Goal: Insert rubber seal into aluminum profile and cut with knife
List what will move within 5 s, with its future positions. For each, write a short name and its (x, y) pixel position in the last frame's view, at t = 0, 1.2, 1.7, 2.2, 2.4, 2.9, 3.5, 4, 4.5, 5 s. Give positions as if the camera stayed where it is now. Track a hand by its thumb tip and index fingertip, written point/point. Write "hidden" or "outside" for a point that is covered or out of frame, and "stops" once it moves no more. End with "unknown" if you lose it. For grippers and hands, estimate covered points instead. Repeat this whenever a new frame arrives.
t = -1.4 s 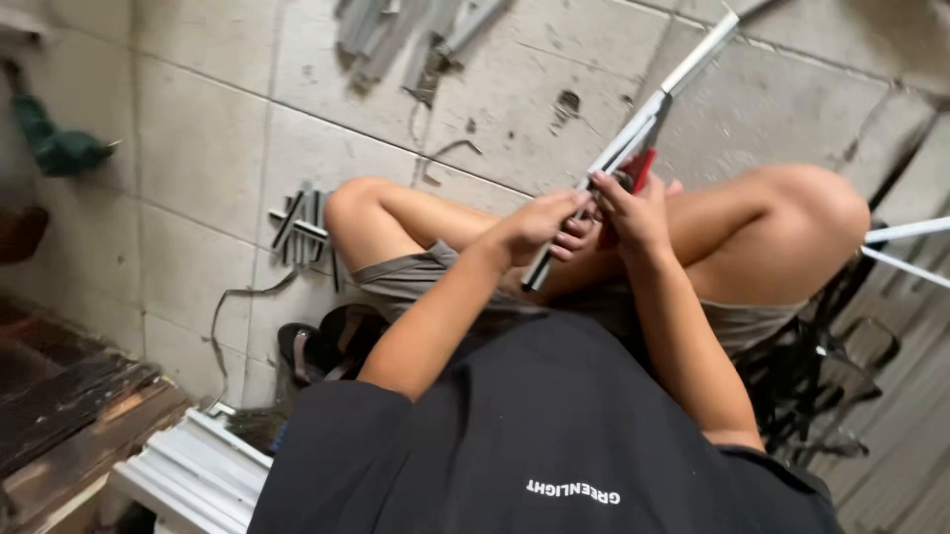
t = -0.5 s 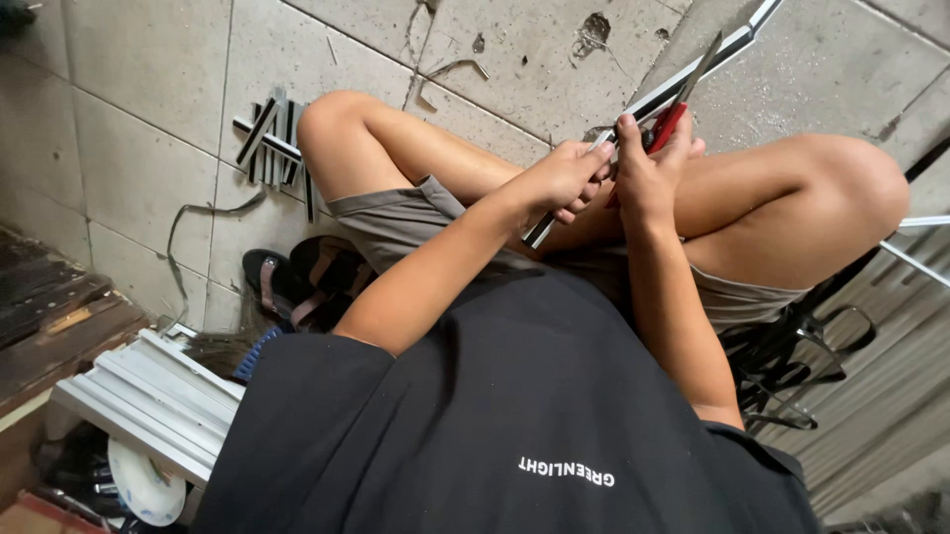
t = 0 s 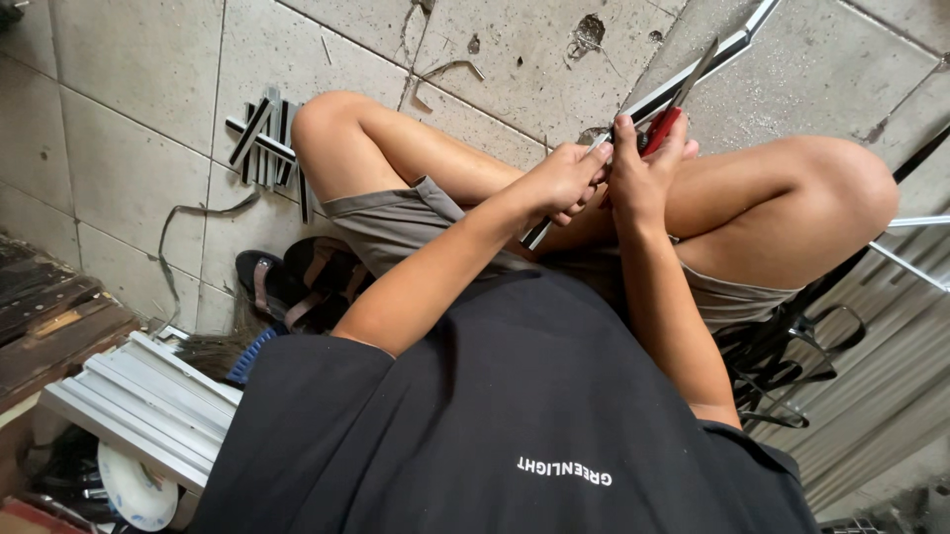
red utility knife: (669, 119) (672, 124) (664, 133) (657, 138) (651, 146) (650, 142) (647, 138) (646, 128) (639, 128) (627, 121)
long black rubber seal strung with aluminum profiles: (757, 18) (755, 14) (737, 8) (751, 6) (757, 6) (744, 14) (736, 13) (737, 14) (740, 11) (764, 4)
short aluminum profile with rubber insert: (564, 199) (563, 200) (562, 190) (553, 172) (550, 168) (546, 177) (534, 193) (532, 194) (528, 196) (538, 171)
short aluminum profile with rubber insert: (678, 85) (681, 82) (659, 79) (656, 86) (658, 89) (652, 93) (643, 90) (645, 94) (639, 99) (625, 99)
left hand: (608, 140)/(599, 175) (614, 143)/(598, 187) (612, 133)/(593, 181) (579, 145)/(589, 167) (568, 156)/(577, 164) (571, 153)/(571, 175) (576, 148)/(579, 168) (578, 148)/(578, 170) (571, 151)/(574, 170) (560, 135)/(572, 149)
right hand: (621, 115)/(678, 106) (628, 113)/(684, 108) (617, 121)/(627, 121) (604, 131)/(624, 124) (598, 140)/(618, 130) (596, 137)/(617, 127) (591, 135)/(611, 130) (587, 141)/(613, 145) (582, 143)/(607, 149) (610, 122)/(598, 141)

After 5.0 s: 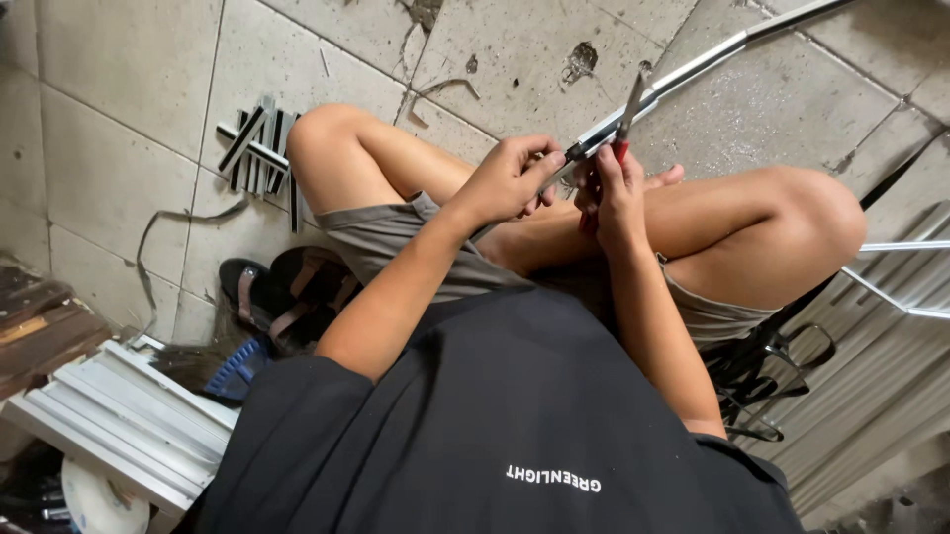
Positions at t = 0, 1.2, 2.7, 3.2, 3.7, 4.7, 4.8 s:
red utility knife: (619, 145) (570, 177) (574, 172) (573, 174) (603, 159) (645, 151) (647, 153)
long black rubber seal strung with aluminum profiles: (742, 40) (765, 44) (767, 59) (767, 59) (767, 59) (943, 49) (947, 53)
short aluminum profile with rubber insert: (534, 190) (525, 170) (541, 218) hidden hidden hidden hidden
short aluminum profile with rubber insert: (613, 122) (598, 130) (546, 100) (546, 100) (546, 100) (525, 93) (555, 111)
left hand: (556, 157)/(567, 171) (543, 151)/(553, 167) (549, 213)/(560, 227) (386, 169)/(378, 144) (251, 101)/(203, 74) (578, 103)/(579, 86) (588, 128)/(594, 108)
right hand: (603, 146)/(591, 163) (569, 178)/(559, 206) (572, 165)/(572, 190) (578, 158)/(566, 188) (622, 136)/(599, 149) (683, 125)/(627, 137) (665, 119)/(624, 137)

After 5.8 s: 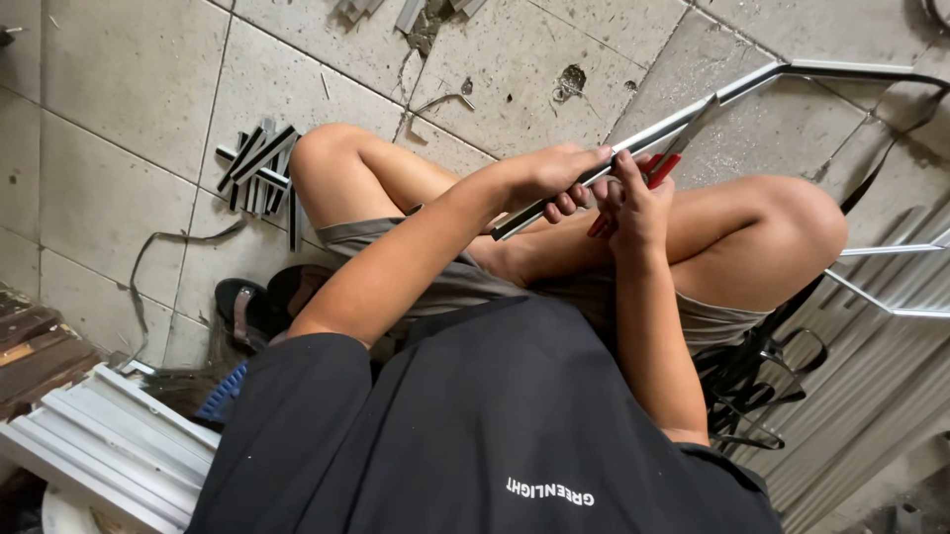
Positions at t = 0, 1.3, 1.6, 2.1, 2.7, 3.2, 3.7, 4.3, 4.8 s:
red utility knife: (658, 166) (655, 166) (656, 165) (656, 179) (618, 186) (624, 197) (615, 167) (664, 157) (673, 176)
long black rubber seal strung with aluminum profiles: (839, 68) (815, 61) (818, 61) (846, 80) (876, 93) (884, 92) (867, 86) (867, 86) (947, 75)
short aluminum profile with rubber insert: (549, 200) (544, 204) (543, 205) (554, 186) (591, 163) (590, 182) (396, 137) (256, 105) (231, 114)
short aluminum profile with rubber insert: (663, 126) (665, 129) (666, 129) (660, 141) (652, 151) (648, 171) (601, 110) (601, 110) (615, 104)
left hand: (611, 147)/(605, 193) (606, 168)/(594, 198) (606, 166)/(593, 199) (591, 168)/(585, 186) (637, 138)/(625, 165) (639, 155)/(630, 180) (555, 153)/(557, 166) (276, 125)/(246, 99) (569, 123)/(575, 90)
right hand: (621, 149)/(625, 175) (627, 148)/(622, 168) (628, 149)/(623, 167) (625, 164)/(625, 179) (632, 181)/(594, 211) (632, 202)/(620, 214) (633, 148)/(592, 182) (695, 148)/(635, 155) (712, 170)/(653, 161)

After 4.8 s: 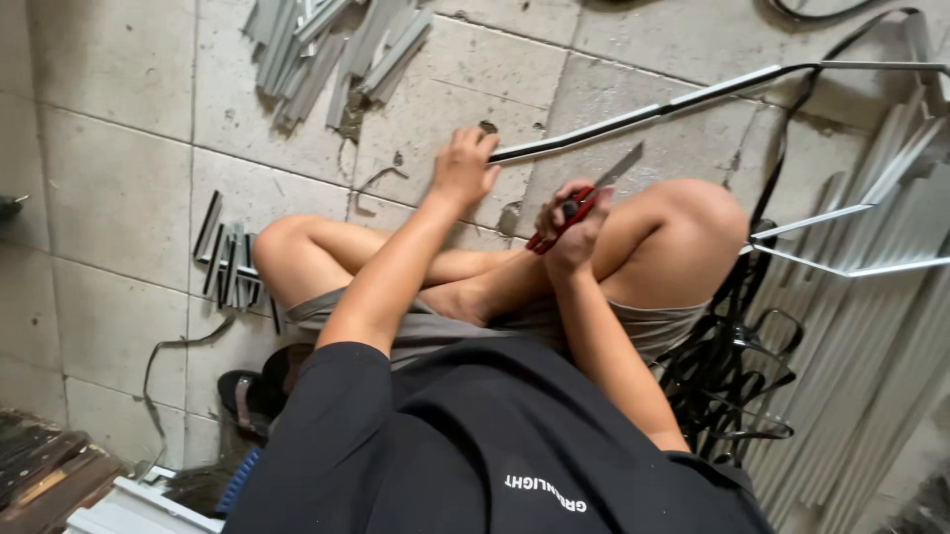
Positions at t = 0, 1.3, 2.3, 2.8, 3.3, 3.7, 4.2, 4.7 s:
red utility knife: (582, 202) (565, 194) (545, 184) (553, 198) (561, 195) (548, 205) stops
long black rubber seal strung with aluminum profiles: (787, 68) (690, 115) (635, 128) (630, 123) (594, 123) (533, 171) stops
short aluminum profile with rubber insert: (527, 148) (453, 291) (457, 276) (460, 265) (479, 247) (482, 251) (491, 243) (496, 252)
left hand: (499, 171)/(496, 142) (498, 236)/(507, 252) (497, 218)/(504, 237) (488, 234)/(504, 240) (460, 293)/(469, 278) (473, 310)/(464, 296) (478, 306)/(468, 299) (485, 324)/(486, 307)
right hand: (613, 189)/(561, 192) (530, 207)/(541, 187) (508, 181)/(518, 183) (514, 197)/(526, 198) (517, 194)/(530, 201) (501, 206)/(517, 215) stops

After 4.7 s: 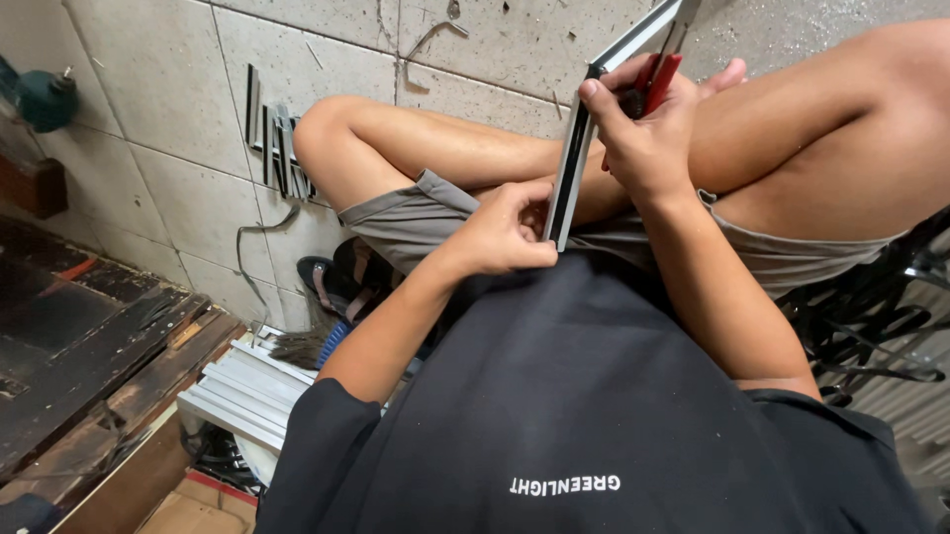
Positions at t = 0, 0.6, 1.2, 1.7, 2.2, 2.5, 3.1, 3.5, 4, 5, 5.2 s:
red utility knife: (663, 74) (656, 77) (670, 74) (676, 68) (669, 67) (668, 66) (666, 65) (662, 65) (656, 70) (570, 149) (585, 161)
long black rubber seal strung with aluminum profiles: (643, 33) (633, 40) (655, 15) (659, 12) (659, 12) (660, 12) (663, 13) (665, 8) (660, 11) outside outside
short aluminum profile with rubber insert: (572, 163) (571, 167) (574, 166) (575, 158) (572, 160) (573, 159) (571, 160) (567, 160) (558, 164) (511, 155) (508, 166)
left hand: (552, 249)/(554, 229) (552, 245)/(553, 230) (577, 143)/(602, 179) (578, 141)/(584, 182) (575, 142)/(581, 183) (575, 141)/(583, 182) (573, 142)/(577, 184) (567, 141)/(572, 185) (557, 145)/(572, 182) (519, 131)/(531, 163) (525, 150)/(529, 182)
right hand: (586, 82)/(601, 96) (584, 84)/(602, 94) (601, 78)/(617, 89) (612, 71)/(628, 87) (605, 72)/(625, 88) (607, 75)/(625, 94) (606, 79)/(626, 95) (600, 83)/(623, 99) (594, 82)/(613, 91) (567, 156)/(595, 172) (567, 175)/(584, 172)

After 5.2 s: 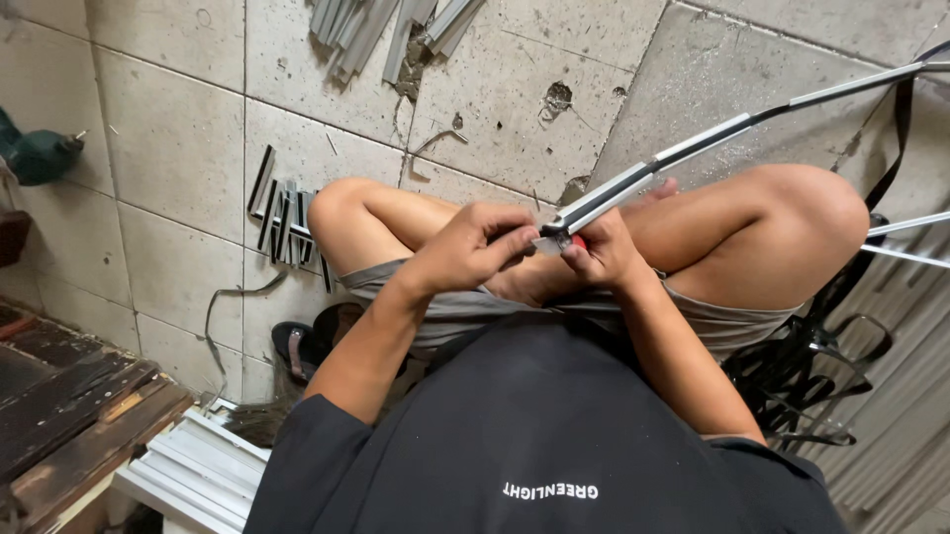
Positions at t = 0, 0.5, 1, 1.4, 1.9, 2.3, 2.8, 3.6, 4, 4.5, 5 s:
red utility knife: (572, 242) (575, 206) (627, 177) (639, 186) (643, 183) (656, 176) (595, 142) (604, 216) (593, 213) (584, 201) (581, 206)
long black rubber seal strung with aluminum profiles: (791, 105) (795, 102) (795, 102) (886, 94) (922, 90) (903, 102) (816, 143) (648, 121) (641, 125) (630, 130) (629, 128)
left hand: (533, 230)/(535, 253) (371, 212)/(376, 203) (330, 122)/(330, 90) (567, 146)/(563, 127) (562, 145)/(561, 132) (585, 198)/(592, 180) (537, 210)/(550, 230) (540, 245)/(549, 274) (532, 254)/(542, 283) (525, 243)/(536, 274) (522, 237)/(531, 269)
right hand: (560, 251)/(569, 251) (569, 190)/(574, 221) (656, 168)/(602, 183) (676, 167)/(610, 179) (682, 160)/(611, 175) (634, 153)/(622, 174) (542, 158)/(561, 194) (560, 216)/(567, 224) (551, 213)/(559, 225) (544, 201)/(550, 215) (541, 209)/(547, 219)

